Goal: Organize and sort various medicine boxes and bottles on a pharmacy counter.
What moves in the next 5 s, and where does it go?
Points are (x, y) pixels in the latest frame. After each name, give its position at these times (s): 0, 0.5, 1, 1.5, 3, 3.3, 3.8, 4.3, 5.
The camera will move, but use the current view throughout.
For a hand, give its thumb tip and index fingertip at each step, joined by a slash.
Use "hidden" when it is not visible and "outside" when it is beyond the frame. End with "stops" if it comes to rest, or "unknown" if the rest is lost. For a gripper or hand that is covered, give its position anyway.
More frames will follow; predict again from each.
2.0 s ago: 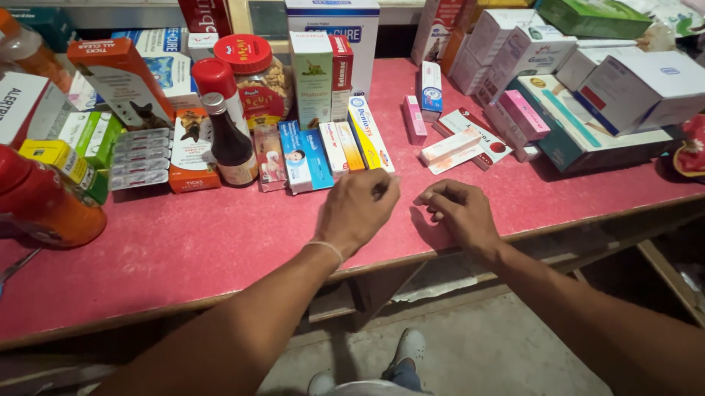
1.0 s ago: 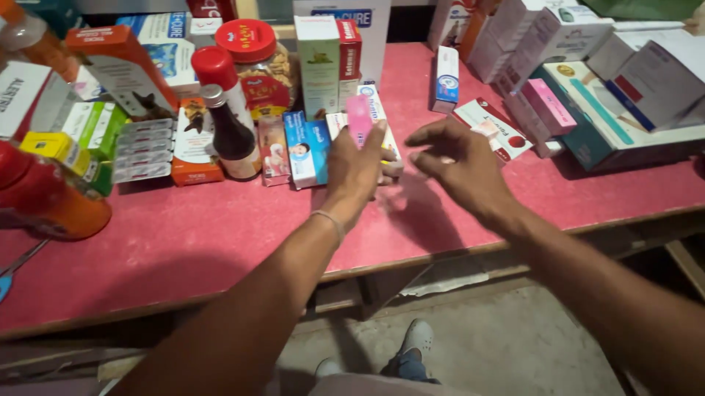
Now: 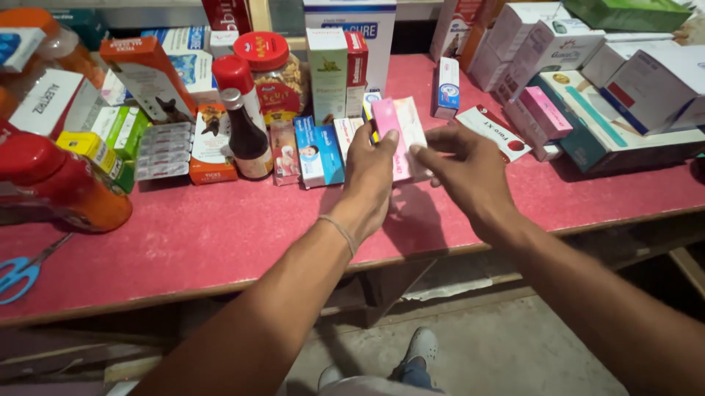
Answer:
small pink medicine box: (389, 134) (366, 139) (342, 133) (347, 135) (342, 118) stops
white and peach ointment box: (411, 132) (389, 145) (358, 131) stops
blue and white toothpaste box: (446, 87) (446, 87) (446, 87) (446, 87) (475, 77) (481, 83) (500, 43) (410, 37) (385, 16)
red and white Foro-XT box: (493, 133) (493, 133) (493, 133) (493, 133) (493, 133) (493, 133) (493, 133) (493, 133) (478, 97)
left hand: (394, 130)/(389, 122) (377, 150)/(372, 143) (343, 154)/(344, 154) (367, 169)/(354, 142) (463, 193)/(457, 161) (465, 196)/(458, 162) (448, 116)/(444, 112) (389, 106)/(395, 89) (406, 141)/(390, 124)
right hand: (418, 152)/(425, 142) (381, 174)/(406, 157) (352, 166)/(372, 149) (438, 160)/(452, 136) (433, 128)/(434, 108) (437, 128)/(437, 116) (450, 109)/(445, 86) (394, 131)/(392, 114) (471, 152)/(477, 120)

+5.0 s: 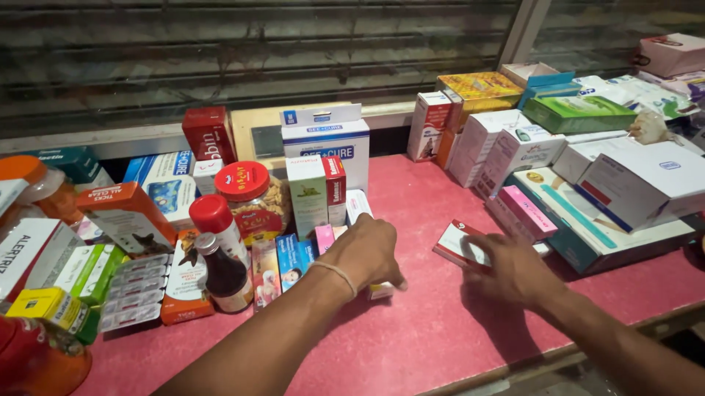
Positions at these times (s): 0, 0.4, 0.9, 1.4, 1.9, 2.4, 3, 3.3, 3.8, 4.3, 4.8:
blue and white toothpaste box: (359, 211) (378, 232) stops
red and white Foro-XT box: (468, 249) (470, 248) (473, 249) (473, 223) (416, 236) (328, 267) (309, 256) (299, 258) (322, 251) stops
pink carton with white label: (528, 211) (528, 211) (528, 211) (528, 211) (528, 211) (528, 211) (528, 211) (528, 211) (527, 209) (523, 207) (512, 210)
left hand: (397, 279)/(379, 258) (406, 293)/(386, 242) (412, 287)/(393, 235) (437, 265)/(399, 208) (432, 222)/(380, 186) (295, 257)/(277, 235) (317, 277)/(317, 249) (357, 254)/(352, 232) (390, 254)/(386, 230) (395, 255)/(395, 232) (401, 255)/(402, 232)
right hand: (468, 274)/(468, 237) (476, 279)/(471, 241) (478, 279)/(489, 238) (498, 229)/(485, 228) (438, 259)/(429, 233) (352, 283)/(343, 247) (381, 264)/(378, 248) (495, 239)/(514, 208) (515, 264)/(541, 216) (516, 255)/(537, 215) (507, 245)/(522, 212)

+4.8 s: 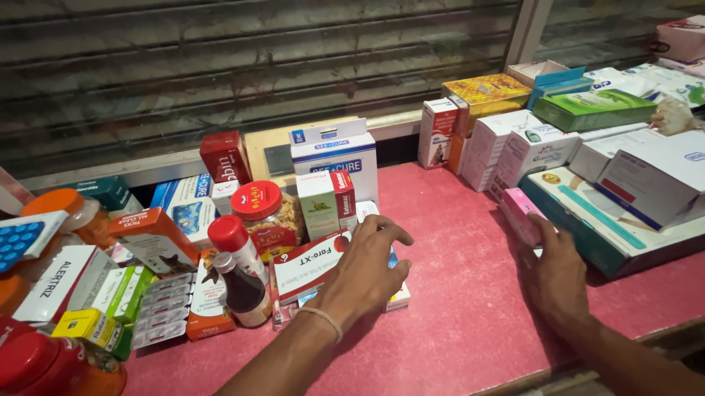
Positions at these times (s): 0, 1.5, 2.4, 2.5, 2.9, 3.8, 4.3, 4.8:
pink carton with white label: (524, 213) (359, 217) (355, 222) stops
small white Orasil box: hidden (322, 245) (336, 238) (339, 234) (359, 221) (373, 214) (374, 214) hidden
long white box with blue Hindi label: hidden (306, 259) (322, 252) (324, 248) (346, 243) (346, 245) (338, 250) (375, 222)
left hand: (407, 267)/(407, 243) (328, 249)/(332, 245) (339, 242)/(345, 234) (341, 238)/(349, 229) (365, 234)/(360, 224) (362, 236)/(354, 215) (352, 242)/(352, 235) (369, 226)/(375, 222)
right hand: (520, 251)/(533, 216) (363, 234)/(382, 218) (375, 221)/(377, 210) (375, 216)/(375, 208) (367, 264)/(364, 246) (374, 223)/(374, 225) (381, 210)/(383, 221) (373, 267)/(384, 230)

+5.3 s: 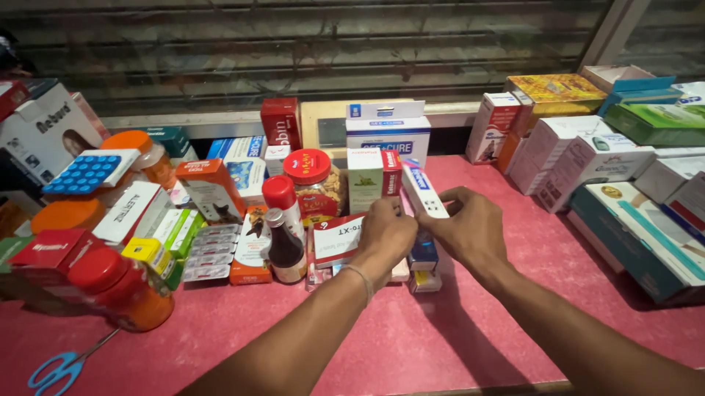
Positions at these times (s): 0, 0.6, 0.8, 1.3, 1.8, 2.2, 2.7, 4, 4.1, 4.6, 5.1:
long white box with blue Hindi label: (423, 192) (416, 194) (416, 199) (423, 177) stops
left hand: (410, 218)/(412, 207) (408, 220)/(408, 214) (409, 208)/(395, 194) (498, 185)/(504, 166) (494, 202)/(453, 177) (507, 182)/(471, 158) (499, 181)/(461, 160) (510, 192)/(487, 168) (492, 180)/(464, 157) (557, 215)/(541, 205) (572, 253)/(558, 215)
right hand: (423, 216)/(445, 201) (411, 208)/(439, 194) (442, 207)/(465, 194) (518, 266)/(533, 242) (540, 274)/(539, 246) (565, 275)/(563, 251) (575, 278)/(574, 260) (582, 279)/(580, 264) (578, 279)/(576, 264) (568, 276)/(571, 262) (619, 257)/(615, 261)

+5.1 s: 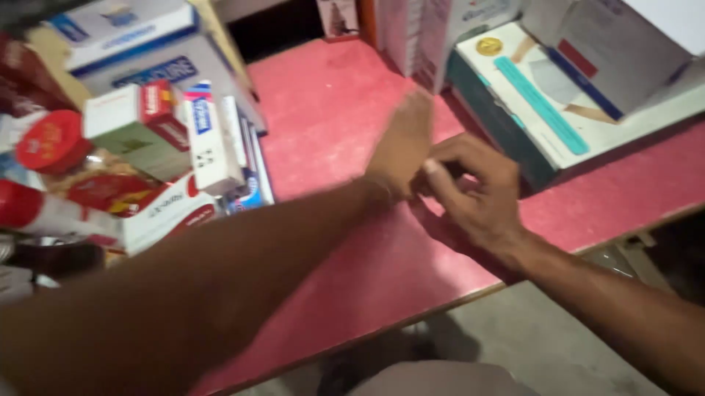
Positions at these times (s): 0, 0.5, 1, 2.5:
left hand: (433, 139)/(412, 93) (381, 189)/(374, 174) (314, 151)/(305, 150) (347, 127)/(309, 96)
right hand: (429, 162)/(428, 167) (311, 114)/(311, 113) (313, 175)/(290, 153) (384, 182)/(396, 209)

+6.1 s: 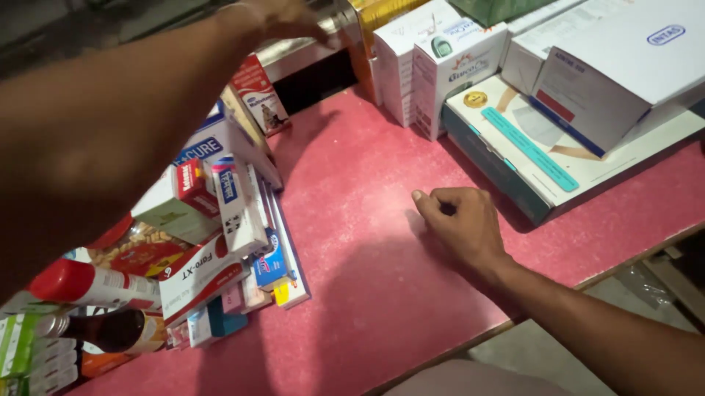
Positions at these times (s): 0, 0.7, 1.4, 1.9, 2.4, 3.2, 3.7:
shiny gold condom box: (380, 20) outside (268, 52) (280, 64) (270, 47) (249, 31) (249, 31)
tall white carton with printed text: (403, 61) (403, 61) (403, 61) (403, 61) (403, 61) (383, 33) (327, 64)
left hand: (333, 48)/(329, 7) outside/(368, 2) (300, 90)/(319, 77) (298, 118)/(307, 110) (294, 84)/(302, 80) (375, 37)/outside (304, 81)/(284, 29)
right hand: (419, 194)/(440, 223) (401, 193)/(431, 214) (315, 86)/(317, 90) (296, 101)/(318, 46) (296, 74)/(292, 43) (353, 160)/(358, 135) (399, 196)/(411, 177)

